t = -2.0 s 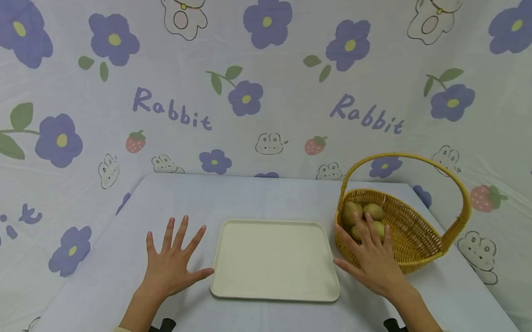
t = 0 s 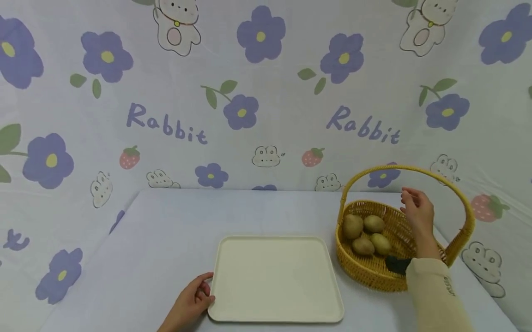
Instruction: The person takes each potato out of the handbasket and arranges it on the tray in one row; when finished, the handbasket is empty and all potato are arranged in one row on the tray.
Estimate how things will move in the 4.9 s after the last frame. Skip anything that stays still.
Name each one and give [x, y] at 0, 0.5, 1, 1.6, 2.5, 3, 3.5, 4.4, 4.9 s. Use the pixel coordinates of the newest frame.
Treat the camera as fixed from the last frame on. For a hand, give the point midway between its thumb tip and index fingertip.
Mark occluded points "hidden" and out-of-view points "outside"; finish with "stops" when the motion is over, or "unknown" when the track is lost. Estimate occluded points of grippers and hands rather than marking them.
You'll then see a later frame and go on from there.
round yellow potato: [374, 223] [370, 224] [373, 224] [339, 230] [227, 244] stops
greenish-yellow potato: [381, 243] [381, 243] [381, 243] [381, 243] [381, 243] [381, 243] [381, 243] [381, 244] [369, 227]
right hand: [393, 189] [363, 214] [364, 215] [332, 226] [234, 235] [255, 229] [332, 225] [371, 237] [360, 220]

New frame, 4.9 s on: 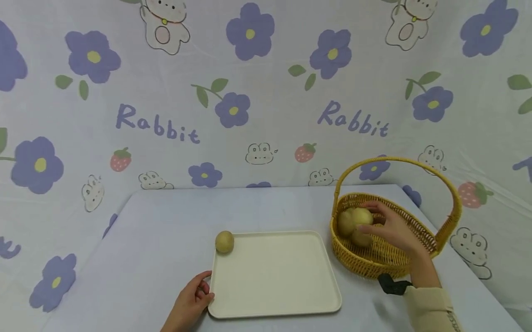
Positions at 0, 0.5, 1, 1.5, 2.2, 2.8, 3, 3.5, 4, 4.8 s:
greenish-yellow potato: [362, 219] [279, 231] [246, 242] stops
right hand: [354, 213] [278, 223] [249, 233] [250, 231] [249, 232] [284, 212] [325, 197] [365, 188] [357, 192] [348, 214]

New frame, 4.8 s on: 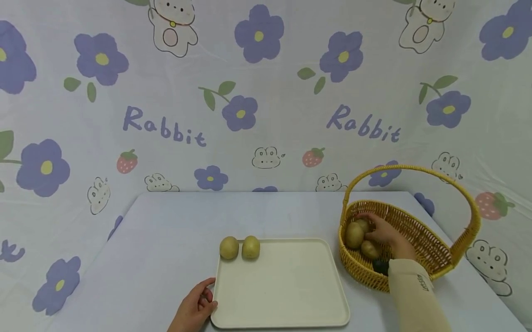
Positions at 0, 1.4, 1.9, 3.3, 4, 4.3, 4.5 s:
mottled brown potato: [362, 225] [274, 247] stops
oval tan potato: [353, 235] [353, 235] [353, 235] [353, 235] [355, 234] [355, 234] [359, 222]
right hand: [357, 221] [275, 239] [277, 236] [389, 195] [349, 226] [349, 227] [351, 216]

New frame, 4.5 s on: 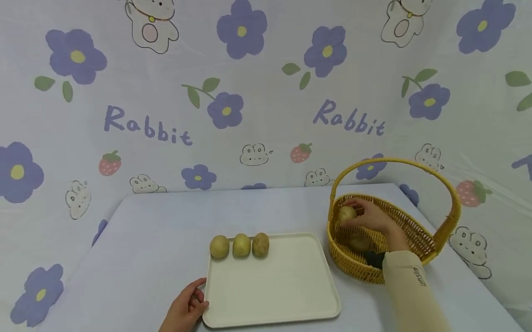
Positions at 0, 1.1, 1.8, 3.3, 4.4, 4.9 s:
oval tan potato: [347, 216] [281, 245] stops
small brown potato: [359, 242] [359, 242] [359, 242] [359, 242] [348, 218] [298, 234]
right hand: [339, 211] [280, 238] [305, 211] [352, 217] [343, 213] [296, 226]

